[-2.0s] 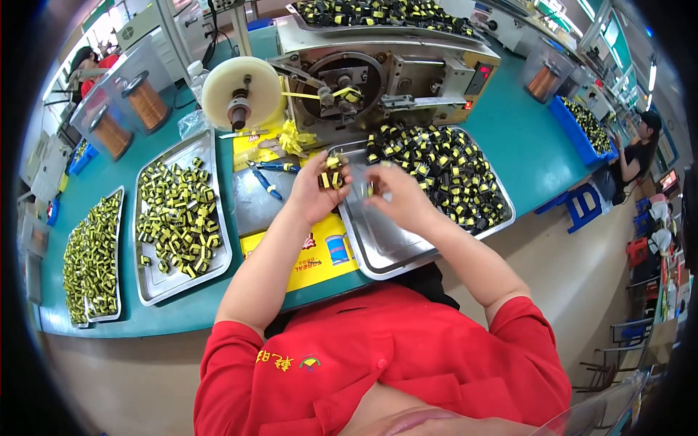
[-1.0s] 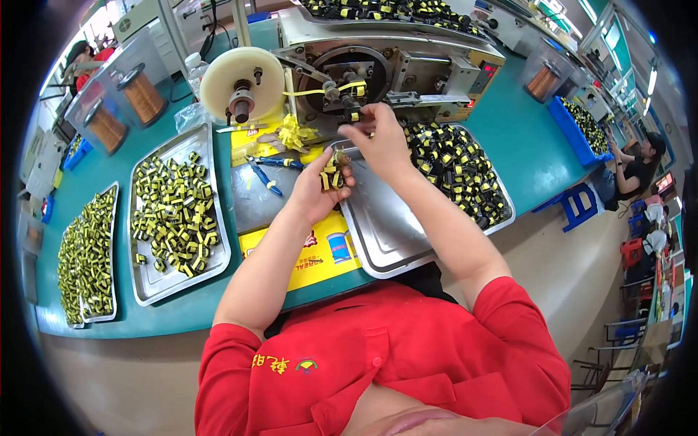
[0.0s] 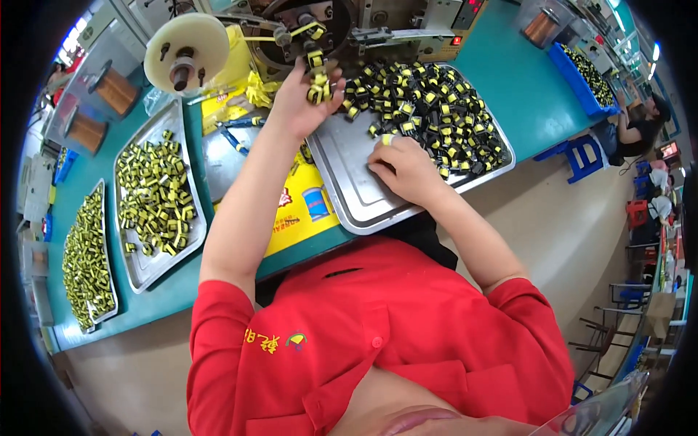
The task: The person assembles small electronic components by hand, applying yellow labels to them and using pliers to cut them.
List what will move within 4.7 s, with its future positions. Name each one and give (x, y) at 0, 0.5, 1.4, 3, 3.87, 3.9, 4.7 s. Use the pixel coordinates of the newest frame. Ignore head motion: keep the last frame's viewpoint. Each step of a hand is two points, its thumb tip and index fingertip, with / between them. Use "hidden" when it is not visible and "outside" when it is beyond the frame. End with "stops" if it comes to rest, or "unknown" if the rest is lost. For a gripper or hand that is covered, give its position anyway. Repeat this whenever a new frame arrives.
bunch of yellow-taped black components: (318, 89) (312, 128) (313, 131) (313, 132) (307, 132) (307, 133) (328, 80)
small black and yellow component: hidden (372, 129) (338, 112) (315, 60) stops
left hand: (298, 62)/(329, 66) (302, 94)/(325, 97) (307, 103)/(325, 101) (309, 102)/(327, 102) (303, 101)/(321, 102) (302, 100)/(320, 101) (302, 58)/(334, 57)
right hand: (378, 161)/(378, 156) (374, 136)/(380, 120) (342, 126)/(342, 108) (367, 112)/(356, 98) (354, 185)/(346, 165) (354, 187)/(347, 168) (355, 181)/(350, 162)

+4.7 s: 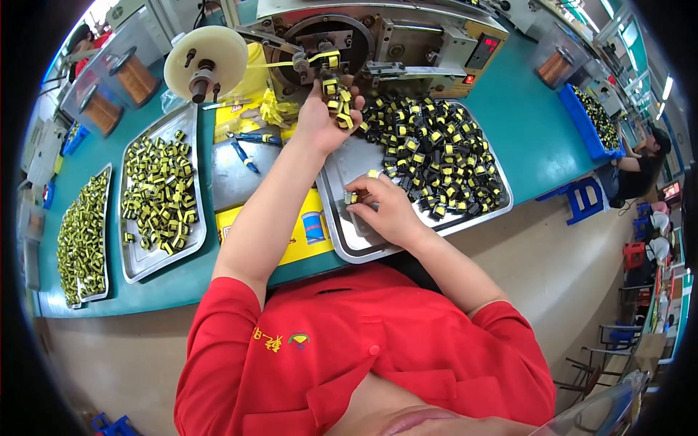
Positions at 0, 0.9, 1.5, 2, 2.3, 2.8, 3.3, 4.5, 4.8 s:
bunch of yellow-taped black components: (340, 107) (313, 152) (313, 154) (333, 138) (334, 136) (307, 157) stops
small black and yellow component: (351, 197) (318, 87) (330, 84) (330, 84) (331, 104) hidden hidden hidden hidden
small black and yellow component: hidden hidden hidden (353, 200) (357, 204) (347, 99) (336, 91) stops
left hand: (318, 81)/(349, 85) (306, 132)/(325, 128) (302, 122)/(322, 129) (319, 106)/(346, 111) (318, 102)/(341, 110) (304, 134)/(316, 130) (309, 135)/(318, 129) (298, 126)/(318, 132) (296, 125)/(314, 131)
right hand: (354, 210)/(351, 191) (329, 97)/(351, 91) (345, 142)/(344, 131) (350, 215)/(353, 200) (361, 213)/(349, 194) (341, 106)/(359, 98) (330, 99)/(350, 93) (327, 133)/(326, 120) (355, 190)/(357, 176)

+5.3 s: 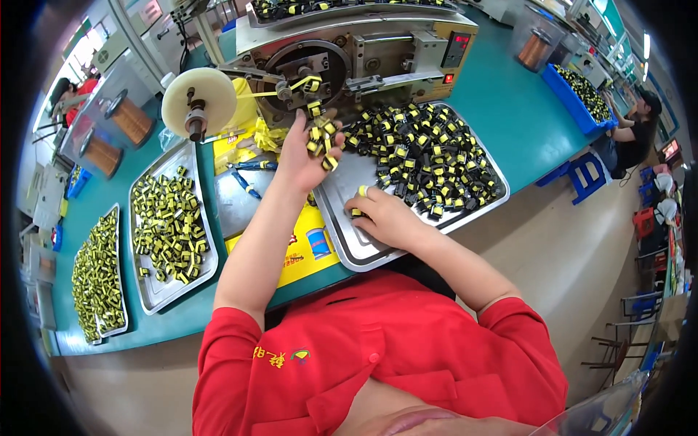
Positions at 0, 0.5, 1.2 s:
bunch of yellow-taped black components: (322, 142) (310, 166) (305, 172)
small black and yellow component: (356, 211) (348, 156) (325, 105)
left hand: (302, 112)/(331, 113) (299, 142)/(320, 143) (290, 144)/(312, 145)
right hand: (358, 227)/(352, 211) (349, 169)/(350, 149) (320, 112)/(337, 105)

